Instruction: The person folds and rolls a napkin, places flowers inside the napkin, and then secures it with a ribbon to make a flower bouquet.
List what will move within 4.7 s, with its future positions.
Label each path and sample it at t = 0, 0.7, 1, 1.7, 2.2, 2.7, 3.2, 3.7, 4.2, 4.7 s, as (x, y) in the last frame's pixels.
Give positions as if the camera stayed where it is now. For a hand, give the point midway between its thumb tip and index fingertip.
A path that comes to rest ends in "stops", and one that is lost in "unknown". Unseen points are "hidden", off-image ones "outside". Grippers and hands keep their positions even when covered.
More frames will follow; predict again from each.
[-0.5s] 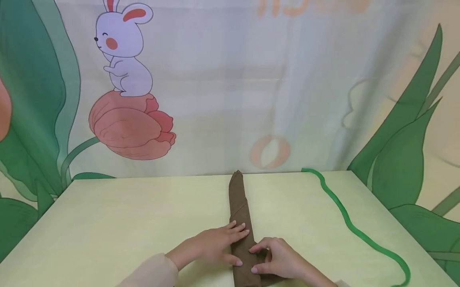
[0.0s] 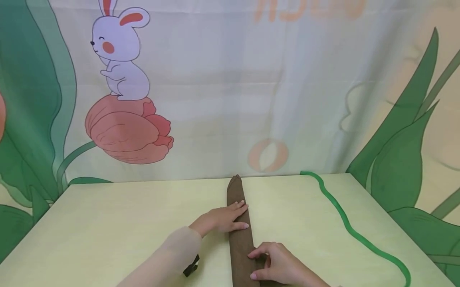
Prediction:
brown cloth napkin: (241, 231) (240, 229) (240, 230) (221, 226) (234, 221) (242, 224) (247, 228) (248, 227) (250, 222) (258, 224)
left hand: (246, 210) (233, 186) (226, 212) (225, 238) (241, 235) (251, 242) (247, 251) (249, 241) (253, 240) (267, 252)
right hand: (247, 257) (247, 258) (246, 257) (230, 251) (244, 243) (250, 244) (253, 248) (253, 249) (253, 238) (263, 241)

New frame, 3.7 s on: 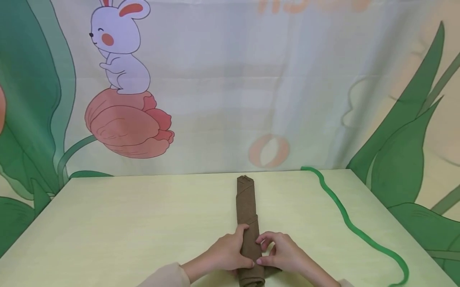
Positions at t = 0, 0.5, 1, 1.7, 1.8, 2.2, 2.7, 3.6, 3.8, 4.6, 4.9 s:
brown cloth napkin: (248, 222) (250, 217) (259, 219) (261, 220) (261, 220) (262, 220) (251, 217) (244, 218) (244, 217) (242, 216) (238, 215)
left hand: (249, 236) (253, 234) (267, 246) (252, 261) (252, 261) (254, 254) (250, 244) (236, 252) (236, 252) (237, 255) (233, 254)
right hand: (253, 243) (253, 233) (263, 236) (264, 241) (262, 244) (263, 252) (255, 255) (245, 255) (245, 255) (247, 254) (248, 252)

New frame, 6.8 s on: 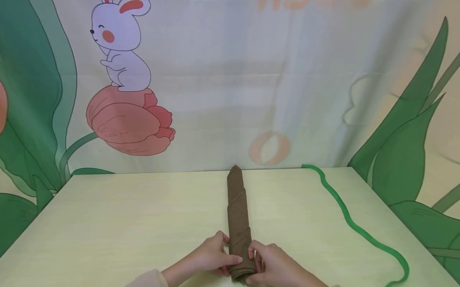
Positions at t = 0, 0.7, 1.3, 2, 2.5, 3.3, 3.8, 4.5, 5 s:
left hand: (236, 244) (237, 247) (238, 254) (238, 250) (239, 253) (243, 234) (244, 212) (245, 192) (243, 182)
right hand: (247, 260) (246, 259) (248, 256) (245, 251) stops

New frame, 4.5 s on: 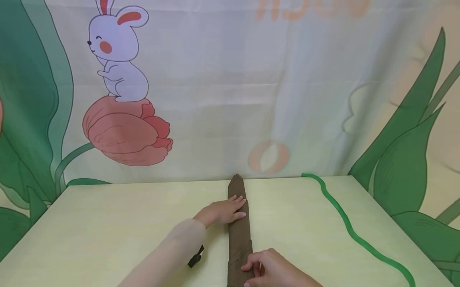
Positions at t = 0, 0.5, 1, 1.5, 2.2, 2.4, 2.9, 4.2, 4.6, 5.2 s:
brown cloth napkin: (239, 228) (238, 229) (239, 230) (239, 228) (239, 229) (239, 229) (238, 228) (238, 240) stops
left hand: (244, 202) (243, 192) (239, 185) (243, 195) (243, 198) (245, 223) (243, 237) (245, 256) (246, 254) (236, 249)
right hand: (242, 268) (244, 265) (244, 266) (243, 265) (242, 266) (242, 266) (242, 268) outside (263, 259) (340, 226)

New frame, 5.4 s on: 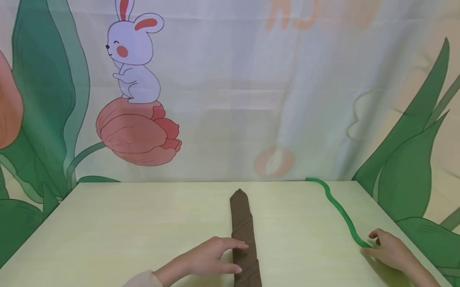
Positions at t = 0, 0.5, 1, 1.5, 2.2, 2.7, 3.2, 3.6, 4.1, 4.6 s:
green ribbon: (354, 234) (355, 235) (355, 225) (351, 208) (323, 187) (281, 184) (253, 192) (252, 193) (262, 191) (274, 190)
right hand: (352, 235) (357, 241) (355, 228) (350, 203) (319, 182) (282, 181) (257, 188) (258, 188) (267, 186) (291, 183)

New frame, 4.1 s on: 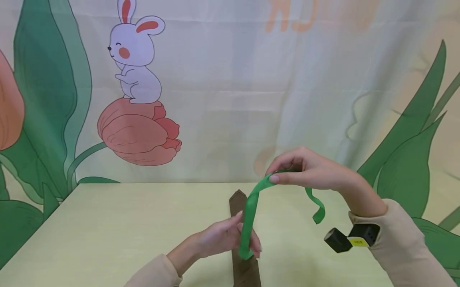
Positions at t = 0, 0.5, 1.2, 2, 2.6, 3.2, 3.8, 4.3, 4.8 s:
green ribbon: (263, 183) (273, 184) (267, 199) (251, 198) (259, 193) (245, 187) (244, 187) (245, 192) (247, 197)
left hand: (249, 224) (214, 203) (197, 200) (239, 201) (216, 201) (202, 185) (203, 185) (201, 188) (202, 191)
right hand: (267, 180) (290, 178) (291, 192) (261, 191) (283, 185) (273, 184) (269, 184) (273, 189) (276, 193)

